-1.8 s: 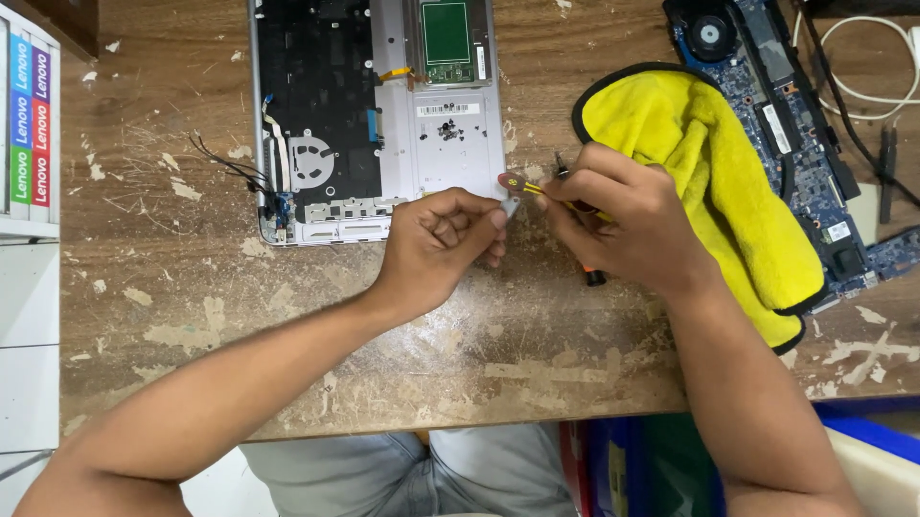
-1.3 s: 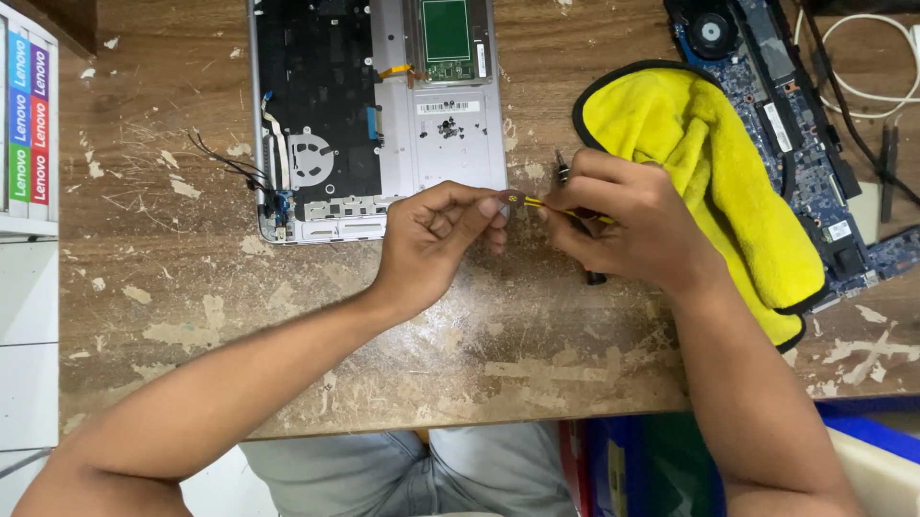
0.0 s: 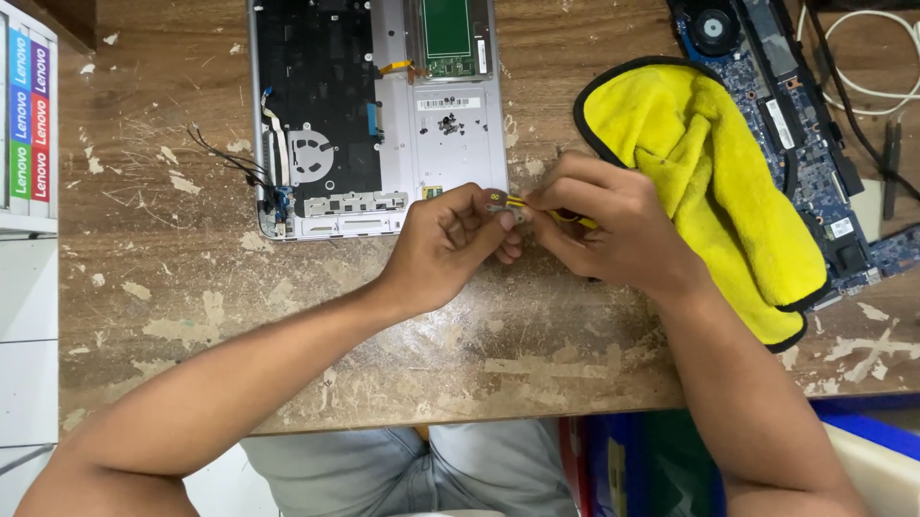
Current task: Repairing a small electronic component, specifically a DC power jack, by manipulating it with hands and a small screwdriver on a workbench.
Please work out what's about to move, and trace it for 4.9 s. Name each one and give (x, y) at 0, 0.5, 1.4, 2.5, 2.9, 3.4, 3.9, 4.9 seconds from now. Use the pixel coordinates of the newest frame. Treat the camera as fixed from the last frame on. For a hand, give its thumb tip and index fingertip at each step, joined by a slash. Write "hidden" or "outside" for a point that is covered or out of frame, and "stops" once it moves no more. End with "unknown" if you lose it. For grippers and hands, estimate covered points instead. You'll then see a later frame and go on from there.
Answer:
small silver metal component: (510, 215) (522, 220) (495, 196) (501, 207) (513, 210) (502, 195) (502, 195) (492, 198)
yellow-handled scraping tool: (543, 211) (555, 214) (562, 204) (553, 213) (557, 215) (562, 206) (554, 206) (550, 199)
left hand: (511, 220)/(516, 226) (518, 228)/(524, 234) (499, 200)/(530, 204) (489, 199)/(542, 199) (501, 211)/(536, 199) (488, 195)/(526, 188) (489, 196)/(530, 201) (477, 189)/(523, 197)
right hand: (517, 210)/(528, 216) (532, 214)/(552, 221) (535, 202)/(558, 207) (519, 218)/(539, 219) (522, 219)/(542, 219) (533, 212)/(553, 213) (530, 207)/(550, 213) (533, 196)/(551, 204)

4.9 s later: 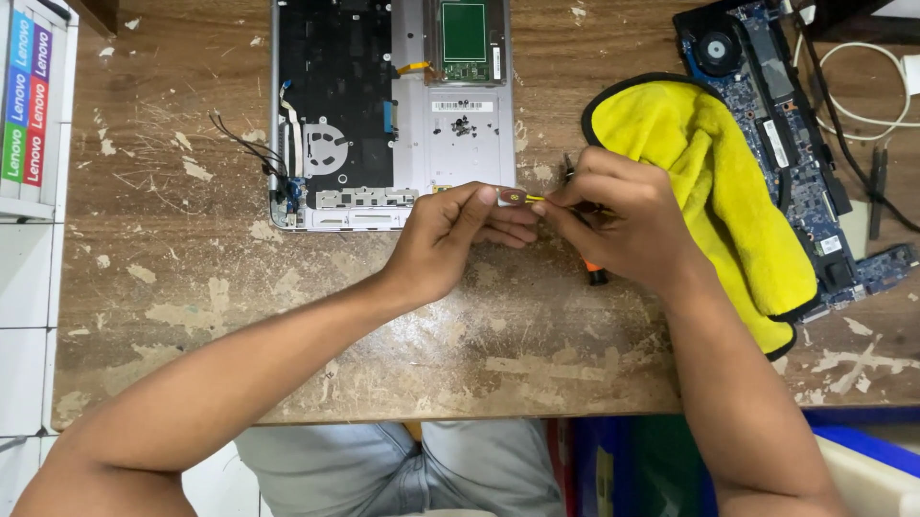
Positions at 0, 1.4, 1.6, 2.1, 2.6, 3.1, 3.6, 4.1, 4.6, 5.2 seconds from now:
small silver metal component: (502, 200) hidden (510, 218) (515, 213) (511, 211) (514, 208) (518, 206) (511, 207) (503, 201) (513, 216)
left hand: (488, 191)/(531, 201) (506, 240)/(507, 249) (508, 240)/(505, 255) (508, 240)/(507, 256) (504, 231)/(506, 251) (518, 223)/(535, 235) (505, 212)/(520, 189) (506, 216)/(508, 182) (497, 212)/(491, 198) (507, 225)/(509, 194)
right hand: (542, 200)/(559, 208) (537, 220)/(556, 226) (543, 203)/(567, 214) (548, 199)/(571, 215) (547, 196)/(570, 208) (522, 211)/(534, 211) (525, 213)/(542, 216) (518, 217)/(540, 219) (543, 208)/(548, 221) (528, 211)/(537, 225)

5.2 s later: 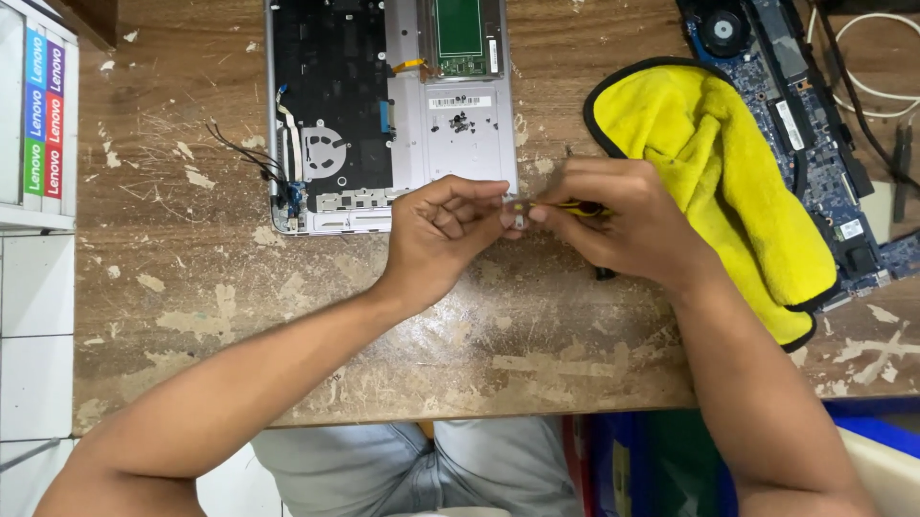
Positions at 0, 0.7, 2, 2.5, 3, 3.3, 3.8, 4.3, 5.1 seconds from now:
yellow-handled scraping tool: (561, 208) (562, 200) (557, 204) (579, 183) (579, 190) (575, 199) (553, 213) (575, 199) (562, 202)
left hand: (508, 222)/(510, 190) (513, 227)/(487, 185) (496, 223)/(485, 193) (501, 215)/(486, 190) (505, 208)/(482, 181) (506, 212)/(479, 178) (518, 238)/(492, 179) (503, 207)/(475, 171) (500, 203)/(488, 150)
right hand: (529, 207)/(538, 221) (541, 197)/(547, 206) (532, 200)/(538, 209) (555, 180)/(558, 189) (555, 187)/(557, 198) (548, 198)/(545, 208) (522, 214)/(526, 220) (549, 199)/(553, 208) (538, 204)/(540, 207)

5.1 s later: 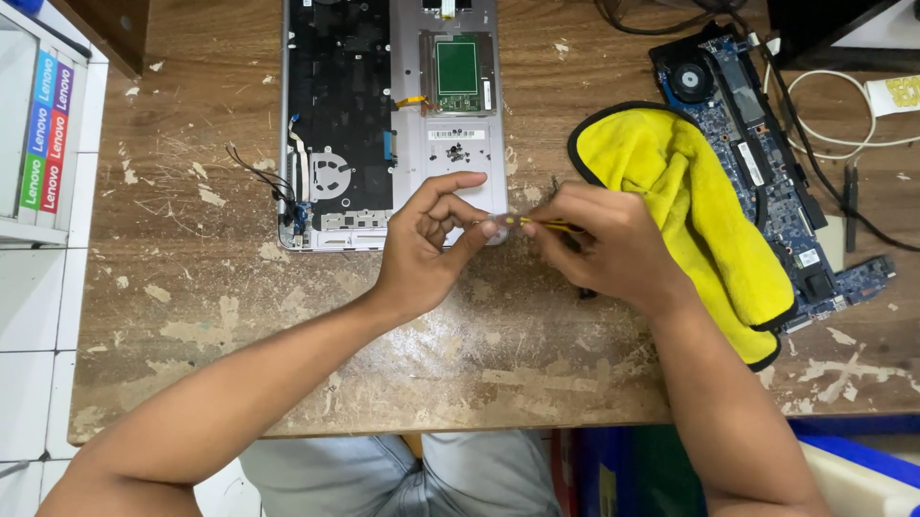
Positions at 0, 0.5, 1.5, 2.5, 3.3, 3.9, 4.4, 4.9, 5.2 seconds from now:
yellow-handled scraping tool: (549, 225) (560, 216) (551, 229) (557, 243) (560, 240) (560, 251) (563, 244) (552, 248) (560, 244)
left hand: (493, 225)/(483, 177) (492, 229)/(481, 185) (504, 249)/(512, 205) (495, 231)/(502, 214) (495, 235)/(499, 220) (495, 232)/(496, 217) (493, 230)/(496, 217) (494, 233)/(502, 221) (499, 239)/(508, 226)
right hand: (528, 227)/(530, 230) (539, 214)/(541, 215) (524, 228)/(530, 234) (530, 250)/(541, 252) (536, 242)/(552, 251) (530, 256)/(550, 262) (535, 247)/(554, 259) (522, 251)/(533, 257) (528, 243)/(535, 252)

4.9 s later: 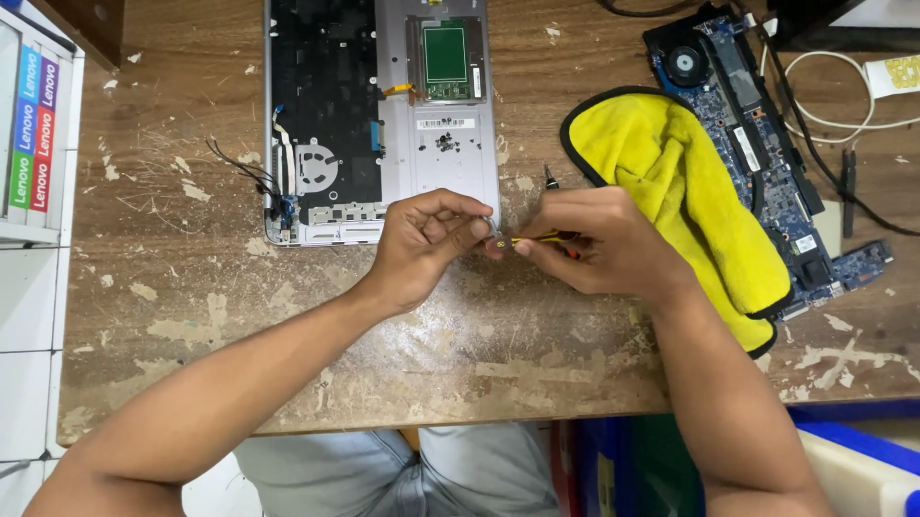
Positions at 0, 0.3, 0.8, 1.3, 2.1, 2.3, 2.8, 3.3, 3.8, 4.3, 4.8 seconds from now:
small silver metal component: (494, 230) (500, 233) (504, 243) (507, 253) (503, 249) (499, 246) (493, 235) (498, 227) (497, 230) (497, 234) (502, 241)
yellow-handled scraping tool: (542, 238) (549, 234) (547, 231) (549, 215) (556, 214) (545, 239) (548, 210) (555, 212) (549, 238) (546, 224) (554, 208)
left hand: (483, 224)/(491, 211) (489, 231)/(497, 216) (498, 248)/(498, 185) (501, 259)/(495, 186) (498, 256)/(490, 193) (495, 257)/(489, 197) (491, 253)/(482, 188) (495, 242)/(481, 181) (494, 238)/(486, 195) (492, 234)/(489, 209) (500, 249)/(499, 225)
right hand: (511, 242)/(522, 249) (517, 234)/(524, 243) (511, 233)/(524, 244) (523, 217)/(531, 227) (528, 214)/(541, 224) (514, 246)/(522, 254) (524, 211)/(534, 223) (526, 210)/(533, 224) (514, 242)/(531, 252) (519, 221)/(530, 239) (529, 209)/(535, 221)

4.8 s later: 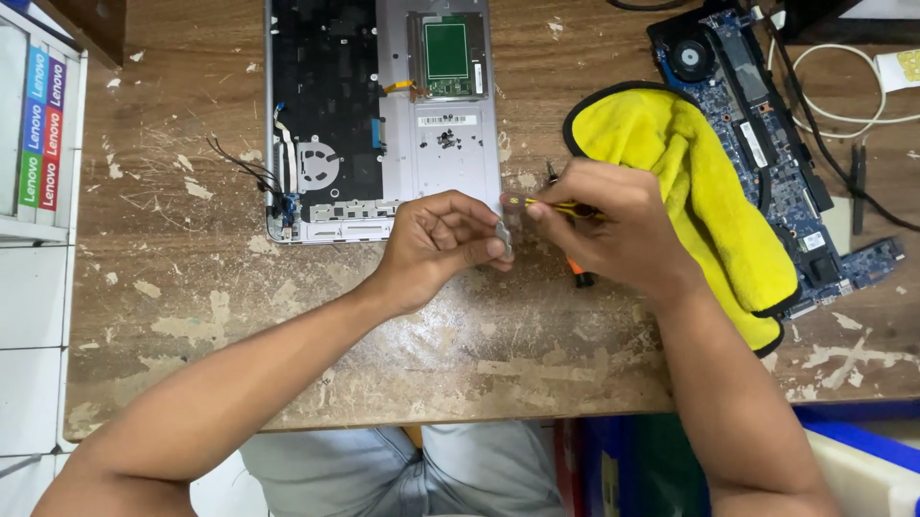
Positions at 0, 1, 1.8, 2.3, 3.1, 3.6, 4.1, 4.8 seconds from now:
small silver metal component: (503, 238) (501, 232) (493, 221) (495, 222) (504, 240) (499, 235) (495, 232) (494, 225)
left hand: (502, 246)/(500, 223) (496, 239)/(484, 200) (489, 226)/(461, 206) (494, 229)/(466, 207) (500, 249)/(475, 206) (493, 238)/(468, 202) (492, 233)/(470, 206) (491, 230)/(469, 205)
right hand: (530, 206)/(536, 218) (522, 220)/(531, 232) (531, 198)/(535, 212) (519, 217)/(528, 229) (530, 192)/(528, 199) (528, 207)/(532, 216) (530, 204)/(532, 211) (521, 220)/(526, 229)

